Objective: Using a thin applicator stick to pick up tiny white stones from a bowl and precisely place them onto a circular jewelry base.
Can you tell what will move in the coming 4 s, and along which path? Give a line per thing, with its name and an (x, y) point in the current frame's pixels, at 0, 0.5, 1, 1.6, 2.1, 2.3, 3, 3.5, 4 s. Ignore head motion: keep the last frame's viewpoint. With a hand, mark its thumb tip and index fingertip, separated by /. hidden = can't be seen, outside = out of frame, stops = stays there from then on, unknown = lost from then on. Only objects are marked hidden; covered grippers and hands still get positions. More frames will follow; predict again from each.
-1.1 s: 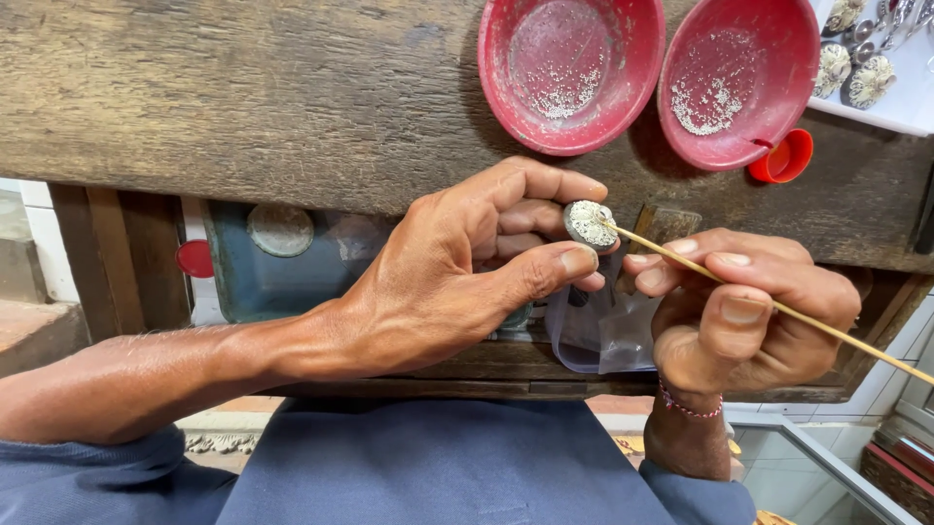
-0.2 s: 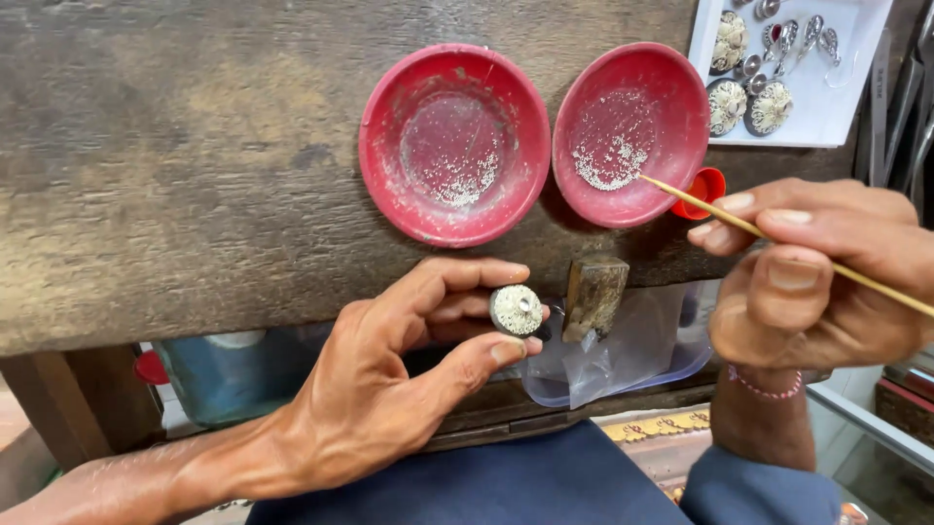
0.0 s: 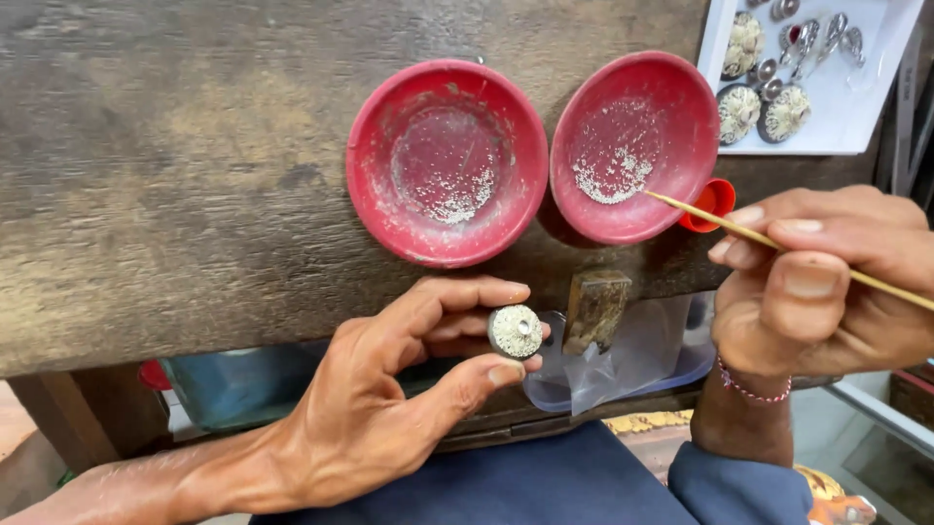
thin wooden applicator stick: (792, 249) (764, 259) (767, 248) (762, 259) stops
right hand: (815, 254)/(794, 240) (760, 245)/(740, 235) (771, 234)/(751, 224) (756, 236)/(728, 233) (761, 241)/(739, 234) (757, 243)/(736, 233) (756, 239)/(737, 233) (753, 236)/(727, 228) (750, 233)/(725, 226)

